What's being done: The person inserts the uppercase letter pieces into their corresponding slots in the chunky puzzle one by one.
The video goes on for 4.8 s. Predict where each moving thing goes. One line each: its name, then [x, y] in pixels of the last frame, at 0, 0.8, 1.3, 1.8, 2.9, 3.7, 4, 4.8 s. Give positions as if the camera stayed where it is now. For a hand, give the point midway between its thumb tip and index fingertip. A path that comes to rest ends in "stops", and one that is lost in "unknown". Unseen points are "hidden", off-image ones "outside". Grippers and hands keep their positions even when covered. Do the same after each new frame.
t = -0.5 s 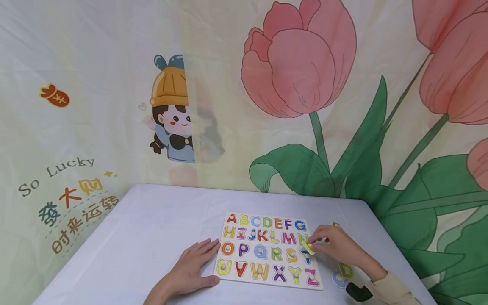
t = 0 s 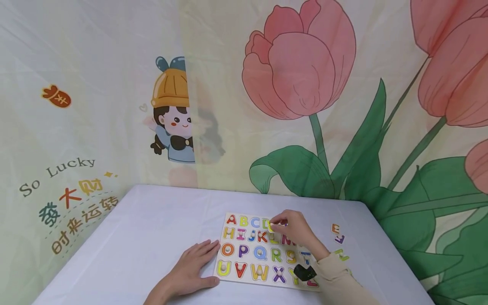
yellow letter B piece: [269, 226] [243, 221] stops
green letter N piece: [342, 254] [342, 254] [342, 254] [342, 254] [340, 254] [329, 245] [308, 241] [303, 241]
right hand: [269, 226] [241, 220] [240, 221] [256, 216] [341, 258] [329, 248] [312, 242] [303, 241]

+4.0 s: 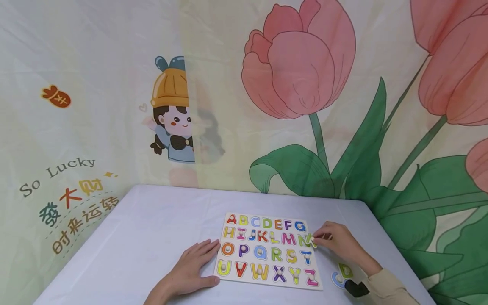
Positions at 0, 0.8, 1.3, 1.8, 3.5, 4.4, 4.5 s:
purple letter F piece: [339, 238] [339, 238] [339, 238] [339, 238] [335, 241] [317, 233] [309, 230]
right hand: [312, 241] [303, 240] [314, 235] [340, 237] [332, 242] [317, 233] [310, 230]

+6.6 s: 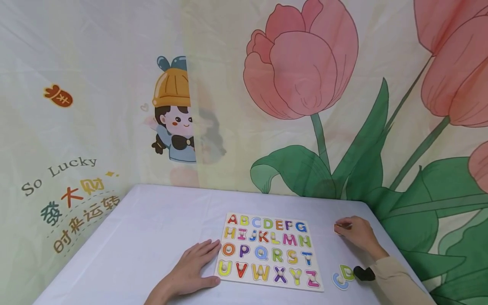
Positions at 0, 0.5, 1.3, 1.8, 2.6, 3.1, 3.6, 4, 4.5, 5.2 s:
orange letter E piece: [336, 228] [335, 228] [288, 221] [280, 224] stops
light blue letter C piece: [340, 281] [340, 281] [340, 281] [340, 281] [340, 281] [340, 281] [340, 282] [338, 279] [293, 238] [258, 222]
right hand: [335, 229] [335, 229] [286, 222] [278, 224] [280, 224] [319, 248] [337, 283] [336, 280] [291, 239] [256, 221]

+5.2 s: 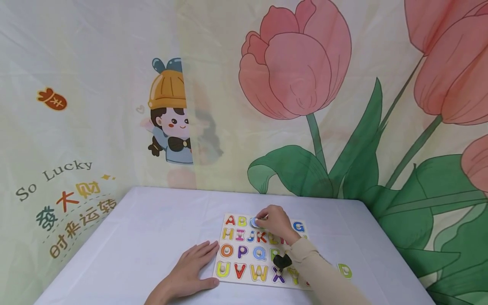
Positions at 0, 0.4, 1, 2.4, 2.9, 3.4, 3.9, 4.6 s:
green letter D piece: [345, 270] [345, 270] [345, 270] [345, 271] [324, 251] [279, 225] [266, 223] [265, 223]
right hand: [254, 222] [252, 222] [258, 222] [344, 273] [322, 252] [279, 226] [265, 222] [264, 224]

